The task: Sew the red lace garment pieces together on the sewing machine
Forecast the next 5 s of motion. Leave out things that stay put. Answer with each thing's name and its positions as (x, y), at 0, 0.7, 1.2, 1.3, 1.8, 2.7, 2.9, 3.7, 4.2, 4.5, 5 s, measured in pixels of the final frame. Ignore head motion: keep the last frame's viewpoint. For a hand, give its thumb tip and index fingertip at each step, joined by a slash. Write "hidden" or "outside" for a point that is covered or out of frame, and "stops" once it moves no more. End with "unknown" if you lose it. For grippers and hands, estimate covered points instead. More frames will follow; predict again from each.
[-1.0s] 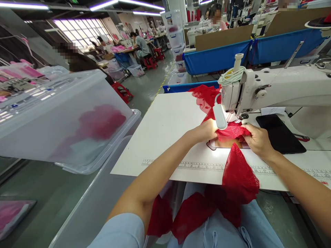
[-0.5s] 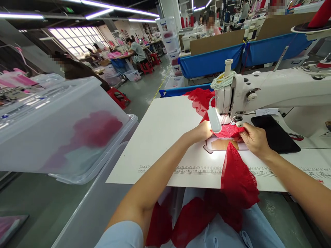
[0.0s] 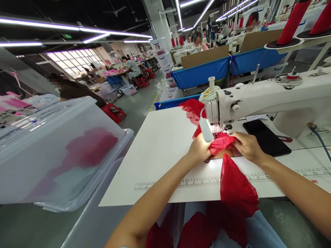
red lace garment: (228, 157) (227, 158) (225, 158) (225, 158) (225, 157) (227, 157) (227, 158) (227, 158) (226, 157) (230, 164) (228, 165)
left hand: (213, 148)/(209, 150) (212, 148)/(213, 152) (211, 150)/(214, 149) (210, 150)/(214, 149) (209, 150)/(214, 149) (210, 150)/(217, 146) (211, 151)/(218, 148) (212, 154)/(217, 145) (213, 152)/(214, 157) (209, 143)/(216, 143) (217, 147)/(213, 150)
right hand: (229, 139)/(230, 144) (236, 147)/(225, 149) (234, 150)/(226, 150) (234, 150)/(226, 149) (234, 149)/(227, 150) (236, 144)/(226, 147) (234, 143)/(228, 148) (234, 144)/(227, 147) (234, 152)/(221, 150) (224, 142)/(225, 149) (222, 143)/(222, 149)

